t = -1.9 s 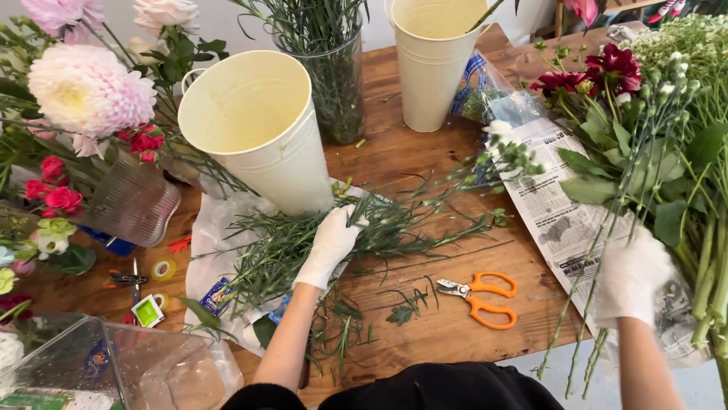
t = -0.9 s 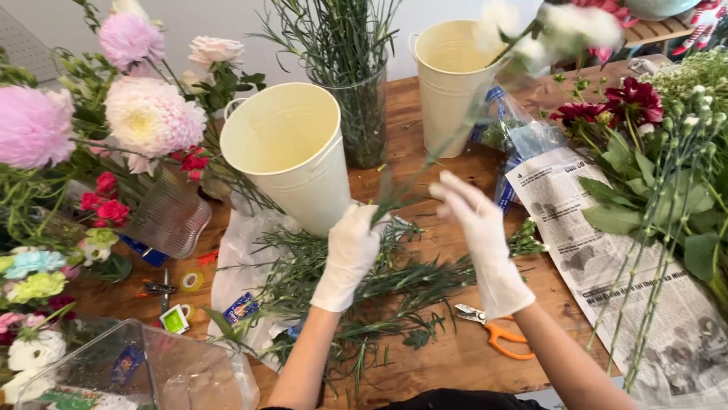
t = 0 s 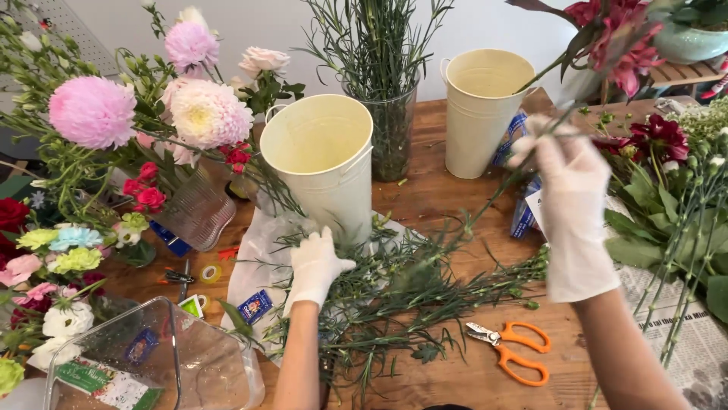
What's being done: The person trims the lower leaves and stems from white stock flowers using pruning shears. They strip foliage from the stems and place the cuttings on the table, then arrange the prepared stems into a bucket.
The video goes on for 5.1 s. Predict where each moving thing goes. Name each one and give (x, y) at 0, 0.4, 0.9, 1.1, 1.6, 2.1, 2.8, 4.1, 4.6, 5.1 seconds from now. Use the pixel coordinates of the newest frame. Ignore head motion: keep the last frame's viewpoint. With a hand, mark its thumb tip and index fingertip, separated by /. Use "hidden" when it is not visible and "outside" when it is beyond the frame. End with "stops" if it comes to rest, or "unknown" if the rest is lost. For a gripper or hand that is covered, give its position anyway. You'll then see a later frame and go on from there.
white carnation stem with open blooms: (518, 173) (467, 178) (444, 169) (424, 157) (418, 163) (442, 159) (462, 156) (466, 174) (529, 174) (520, 176)
left hand: (354, 253)/(329, 244) (483, 153)/(471, 145) (449, 162)/(441, 160) (424, 158)/(422, 161) (415, 163)/(420, 168) (445, 192)/(437, 175) (391, 189)/(394, 189) (440, 225)/(430, 190) (318, 223)/(322, 222) (421, 286)/(429, 231)
right hand: (539, 139)/(535, 124) (460, 166)/(469, 152) (444, 168)/(441, 159) (419, 186)/(425, 159) (412, 171)/(415, 151) (433, 155)/(436, 143) (449, 150)/(458, 144) (434, 183)/(445, 170) (534, 153)/(537, 153) (529, 155)/(530, 155)

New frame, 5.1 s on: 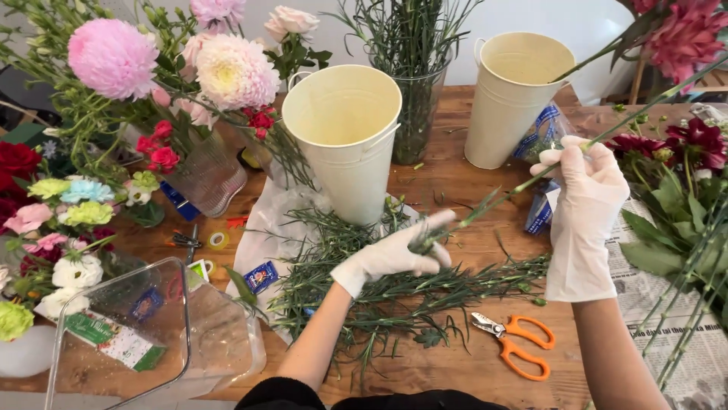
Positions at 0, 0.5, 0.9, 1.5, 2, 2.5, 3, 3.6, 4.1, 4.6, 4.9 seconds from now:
white carnation stem with open blooms: (557, 165) (601, 188) (590, 195) (605, 203) (614, 221) (649, 219) (657, 220) (710, 294) outside stops
carnation stem with green buds: hidden hidden hidden hidden hidden hidden hidden (419, 278) (401, 239) (359, 210) (409, 194)
left hand: (440, 269)/(453, 215) (462, 238)/(464, 249) (419, 216)/(425, 219) (416, 248)/(398, 184) (448, 234)/(445, 234) (371, 228)/(355, 215) (451, 258)/(461, 256) (396, 297)/(402, 290) (392, 247)/(390, 240) (363, 217)/(360, 207) (406, 202)/(402, 196)
right hand: (570, 144)/(570, 145) (575, 192)/(569, 180) (577, 199)/(568, 193) (662, 195)/(653, 194) (620, 217)/(616, 223) (706, 234)/(693, 226) outside outside/(717, 309) (658, 303)/(663, 308) (506, 231)/(529, 223) (511, 179)/(502, 169)

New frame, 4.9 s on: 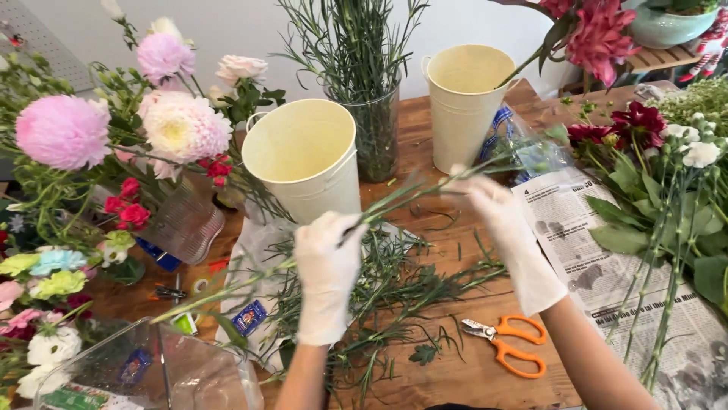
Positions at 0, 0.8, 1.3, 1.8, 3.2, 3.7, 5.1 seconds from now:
carnation stem with green buds: (370, 216) (427, 149) (439, 161) (413, 160) (391, 166) (388, 162) (400, 146)
left hand: (369, 224)/(363, 219) (400, 153)/(407, 161) (341, 206)/(336, 208) (390, 170)/(399, 178) (359, 72)/(348, 79) (378, 67)/(359, 64) (401, 138)/(373, 115)
right hand: (461, 188)/(452, 179) (413, 146)/(413, 138) (437, 145)/(422, 140) (404, 151)/(392, 158) (383, 161)/(379, 154) (379, 160)/(377, 153) (387, 146)/(398, 136)

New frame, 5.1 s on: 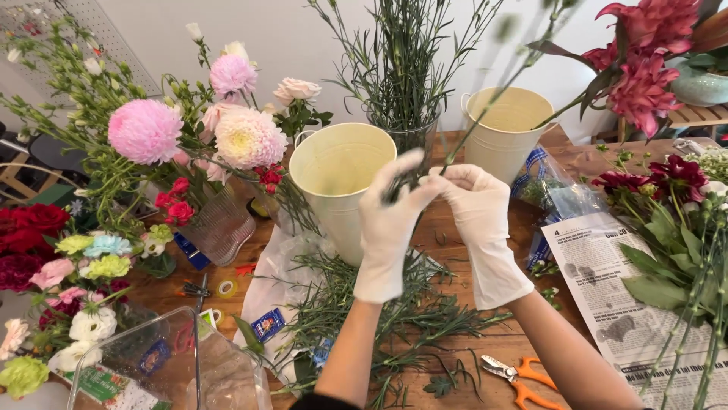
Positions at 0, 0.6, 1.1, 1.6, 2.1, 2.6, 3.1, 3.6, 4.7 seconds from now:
carnation stem with green buds: (438, 177) (443, 199) (439, 207) (464, 210) (506, 191) (495, 212) (489, 236) (525, 235) (551, 257)
left hand: (441, 169)/(417, 145) (413, 183)/(405, 186) (436, 305)/(411, 224) (407, 243)/(416, 245) (337, 253)/(339, 246) (440, 266)/(446, 248) (458, 261)/(464, 273) (388, 242)/(402, 262) (500, 297)/(506, 312)
right hand: (425, 175)/(436, 167) (436, 182)/(448, 176) (433, 192)/(439, 182) (478, 183)/(484, 177) (531, 159)/(537, 170) (522, 181)/(520, 182) (494, 220)/(491, 220) (563, 215)/(550, 220) (571, 248)/(566, 244)

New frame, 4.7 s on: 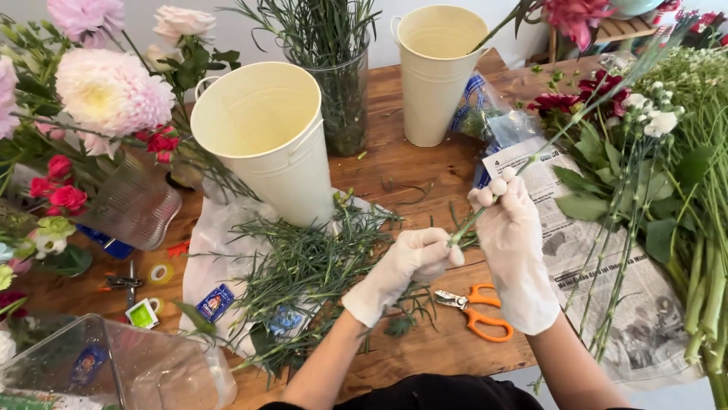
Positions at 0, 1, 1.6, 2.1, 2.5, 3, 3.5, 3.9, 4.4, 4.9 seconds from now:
carnation stem with green buds: (495, 199) (509, 235) (453, 238) (492, 245) (603, 237) (611, 269) (627, 250) stops
carnation stem with white-tipped buds: hidden hidden hidden hidden (384, 267) (384, 267) (368, 234) (378, 187) (416, 154) (409, 159)
left hand: (447, 243)/(454, 258) (480, 265)/(477, 264) (436, 248)/(429, 249) (467, 270)/(447, 287) (358, 268)/(357, 285) (362, 260)/(358, 264) (362, 250)/(360, 245) (372, 217)/(364, 211) (424, 185)/(403, 153) (366, 175)/(381, 186)
right hand: (513, 181)/(508, 177) (540, 210)/(537, 201) (457, 243)/(444, 248) (510, 219)/(499, 218) (610, 236)/(618, 229) (630, 276)/(614, 277) (604, 300)/(612, 311) (496, 188)/(487, 175) (399, 147)/(403, 136) (398, 147)/(398, 150)

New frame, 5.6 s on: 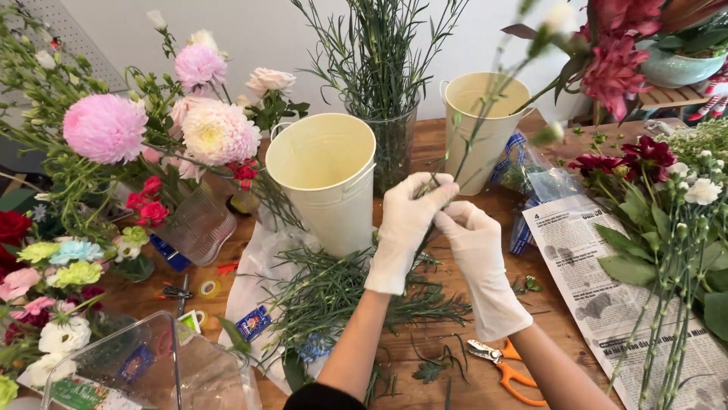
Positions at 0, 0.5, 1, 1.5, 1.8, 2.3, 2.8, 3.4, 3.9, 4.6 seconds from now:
carnation stem with white-tipped buds: (441, 205) (466, 204) (478, 203) (505, 194) (501, 194) (497, 187) (487, 187) (480, 202) (459, 219) (477, 226)
left hand: (453, 189)/(442, 175) (425, 206)/(418, 205) (430, 231)/(423, 230) (371, 265)/(368, 256) (379, 272)/(361, 258) (548, 108)/(531, 107) (531, 111)/(539, 115) (425, 233)/(433, 216) (391, 239)/(399, 251) (371, 235)/(379, 252)
right hand: (431, 211)/(437, 211) (451, 186)/(459, 189) (485, 169)/(486, 174) (506, 176)/(498, 186) (501, 173)/(505, 179) (475, 183)/(480, 182) (463, 185)/(467, 182) (477, 181)/(484, 182) (454, 207)/(454, 198) (477, 207)/(479, 207)

